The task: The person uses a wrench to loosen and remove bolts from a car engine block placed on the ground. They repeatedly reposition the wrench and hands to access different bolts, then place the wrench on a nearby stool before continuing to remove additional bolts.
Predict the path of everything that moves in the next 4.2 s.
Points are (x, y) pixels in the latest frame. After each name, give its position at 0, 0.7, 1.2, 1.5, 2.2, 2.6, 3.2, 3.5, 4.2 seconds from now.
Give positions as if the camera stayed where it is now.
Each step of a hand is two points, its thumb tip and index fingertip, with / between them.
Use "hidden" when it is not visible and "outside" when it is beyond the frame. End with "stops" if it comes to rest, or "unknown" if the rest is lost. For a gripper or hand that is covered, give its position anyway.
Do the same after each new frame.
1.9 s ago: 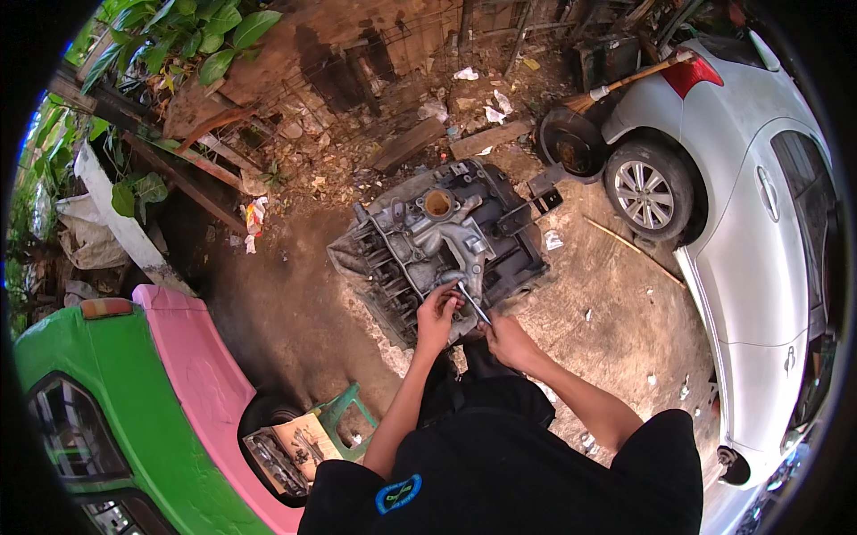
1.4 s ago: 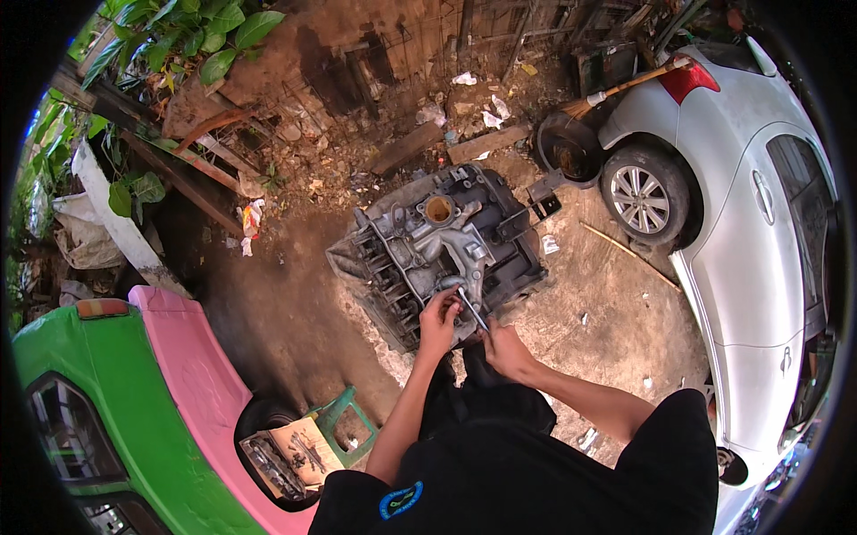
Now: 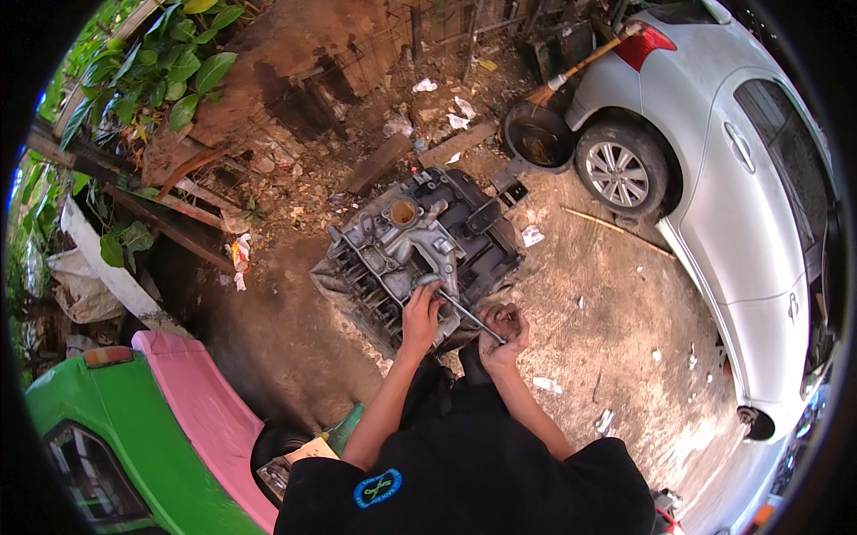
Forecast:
long silver socket wrench: (471, 317) (464, 306) (467, 298) (462, 292) (409, 259) (394, 242) (404, 272) (399, 267) (387, 245)
left hand: (438, 300)/(441, 283) (449, 301)/(443, 283) (445, 294)/(439, 284) (446, 294)/(435, 284) (428, 277)/(423, 276) (403, 242)/(379, 225) (388, 254)/(374, 246) (381, 248)/(366, 250) (391, 246)/(400, 247)
right hand: (524, 312)/(502, 321) (533, 295)/(519, 319) (528, 285)/(506, 296) (507, 271)/(493, 286) (342, 223)/(346, 212) (405, 208)/(398, 185) (428, 224)/(421, 202) stops

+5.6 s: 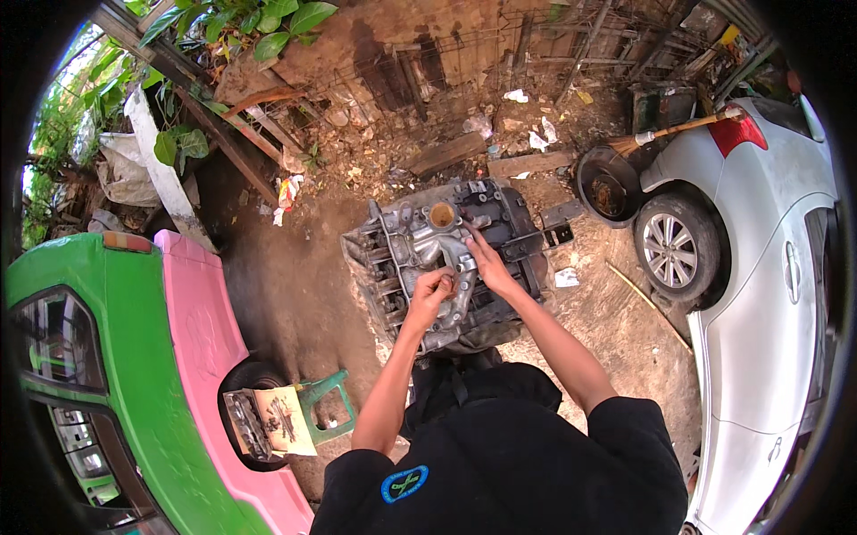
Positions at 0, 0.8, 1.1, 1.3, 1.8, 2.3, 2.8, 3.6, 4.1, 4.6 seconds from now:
long silver socket wrench: (443, 274) (448, 252) (395, 246) (393, 246) (390, 262) (389, 253) (481, 281) (480, 285) (482, 285) (408, 244)
left hand: (449, 277)/(453, 289) (456, 261)/(458, 263) (398, 251)/(412, 256) (401, 251)/(407, 253) (404, 267)/(390, 270) (407, 269)/(405, 269) (473, 289)/(468, 281) (475, 289)/(471, 285) (475, 289)/(470, 282) (420, 257)/(416, 263)
right hand: (469, 239)/(468, 217) (477, 248)/(475, 241) (471, 252)/(476, 238) stops

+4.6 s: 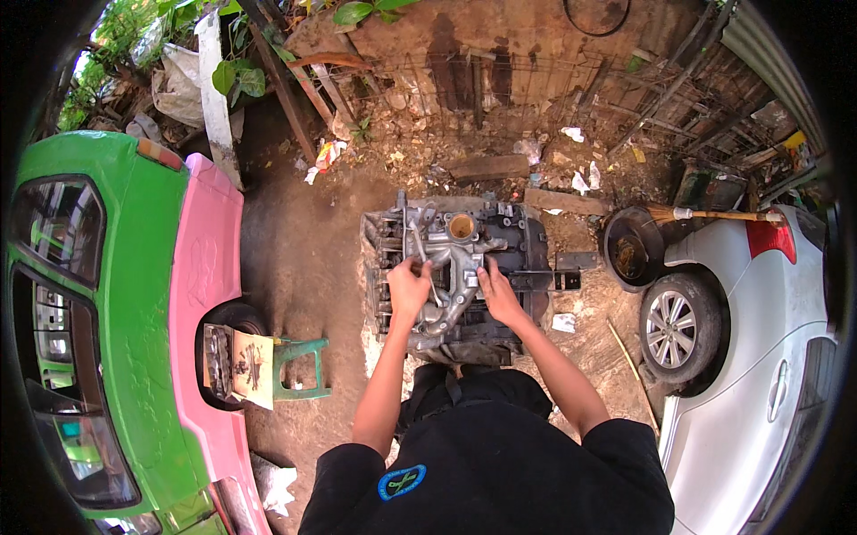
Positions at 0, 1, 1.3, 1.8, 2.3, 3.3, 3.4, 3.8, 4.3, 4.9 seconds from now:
long silver socket wrench: (420, 247) (440, 330) (449, 352) (454, 351) (464, 351) (459, 347) (460, 347) (460, 339) (457, 341) (422, 255)
left hand: (428, 263)/(422, 267) (434, 321)/(445, 306) (433, 342)/(450, 328) (438, 344)/(449, 333) (445, 338)/(458, 330) (438, 336)/(454, 326) (439, 335)/(456, 325) (439, 330)/(452, 325) (444, 334)/(455, 322) (433, 275)/(427, 282)

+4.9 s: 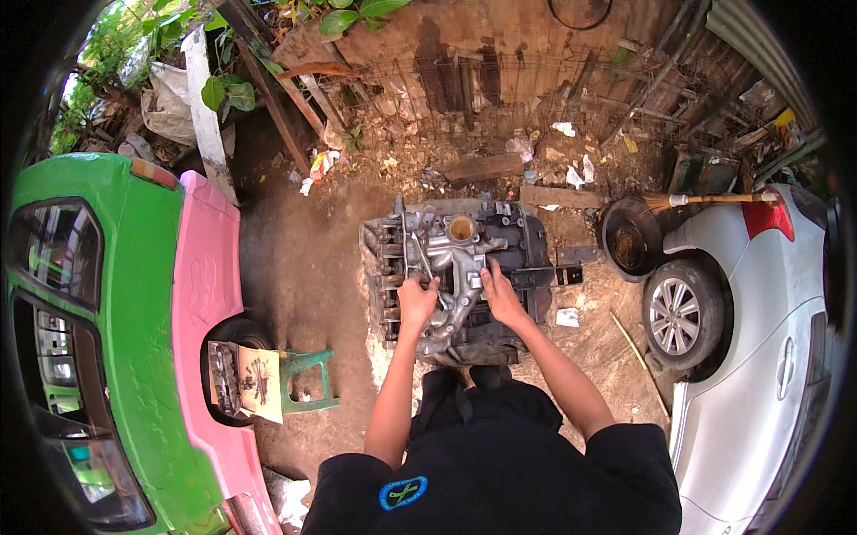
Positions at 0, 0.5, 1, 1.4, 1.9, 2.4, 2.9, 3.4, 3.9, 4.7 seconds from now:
long silver socket wrench: (423, 259) (408, 282) (445, 329) (483, 328) (486, 334) (474, 316) (419, 262) (428, 279) (464, 291) (456, 286)
left hand: (436, 279)/(430, 286) (425, 302)/(424, 297) (444, 320)/(454, 306) (446, 332)/(465, 312) (446, 330)/(458, 313) (444, 324)/(455, 305) (433, 292)/(427, 294) (426, 309)/(424, 300) (441, 308)/(432, 302) (444, 305)/(435, 304)

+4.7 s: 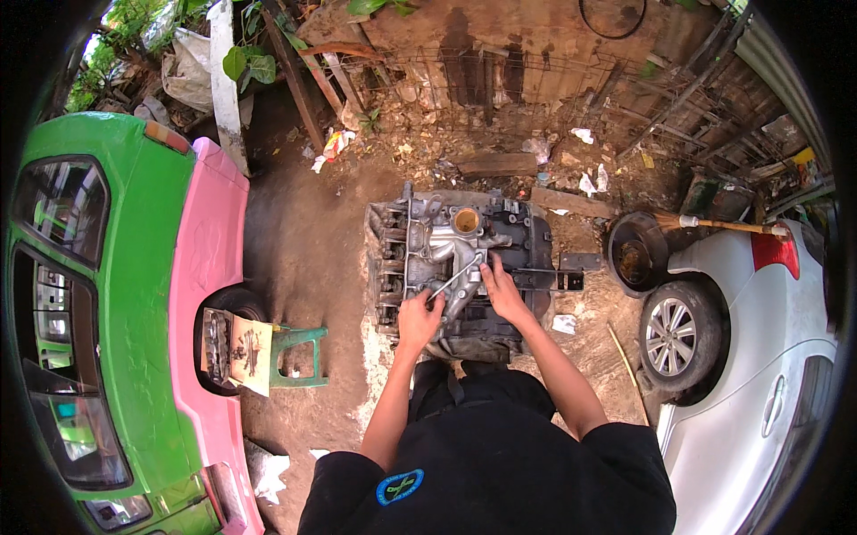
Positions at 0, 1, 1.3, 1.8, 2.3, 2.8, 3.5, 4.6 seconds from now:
long silver socket wrench: (455, 278) (456, 273) (452, 274) (416, 284) (418, 311) (458, 350) (456, 353) (386, 276)
left hand: (441, 296)/(432, 294) (442, 293)/(435, 298) (439, 293)/(434, 297) (419, 289)/(424, 288) (423, 309)/(427, 299) (437, 331)/(451, 320) (440, 334)/(453, 326) (404, 286)/(405, 283)

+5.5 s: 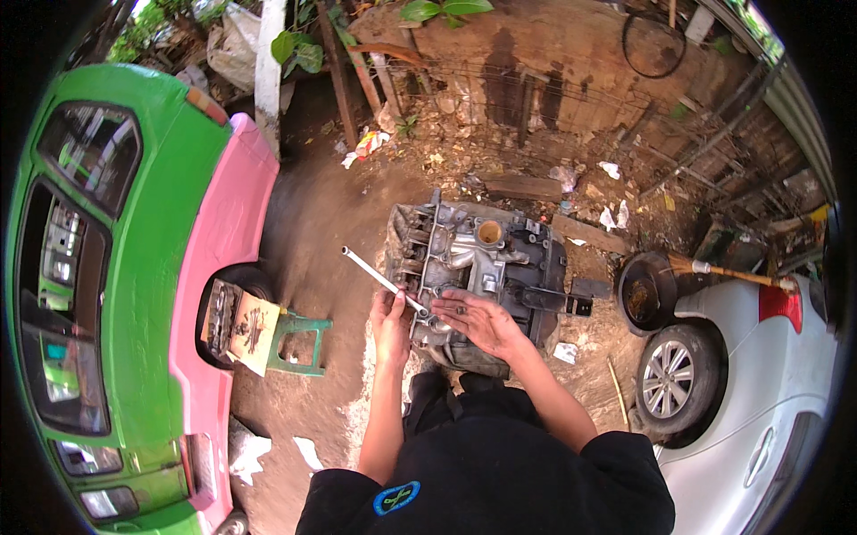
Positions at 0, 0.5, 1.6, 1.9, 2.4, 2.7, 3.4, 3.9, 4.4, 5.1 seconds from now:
long silver socket wrench: (383, 280) (316, 357) (199, 358) (189, 345) (211, 332) (224, 337) (199, 330) (214, 345) (250, 321) (380, 316)
small dark bolt: (459, 310) (402, 339) (246, 337) (235, 324) (265, 329) (271, 326) hidden hidden hidden hidden
left hand: (400, 293)/(401, 286) (344, 373)/(341, 368) (210, 374)/(212, 369) (197, 358)/(199, 353) (215, 346)/(217, 342) (228, 350)/(229, 346) (199, 339)/(204, 343) (213, 350)/(218, 355) (247, 330)/(257, 335) (377, 319)/(386, 322)
right hand: (471, 299)/(448, 298) (408, 323)/(399, 329) (244, 335)/(246, 333) (235, 324)/(236, 320) (266, 330)/(269, 327) (272, 328)/(271, 324) (250, 347)/(250, 344) (247, 369)/(247, 365) (297, 375)/(297, 369) (382, 335)/(395, 334)

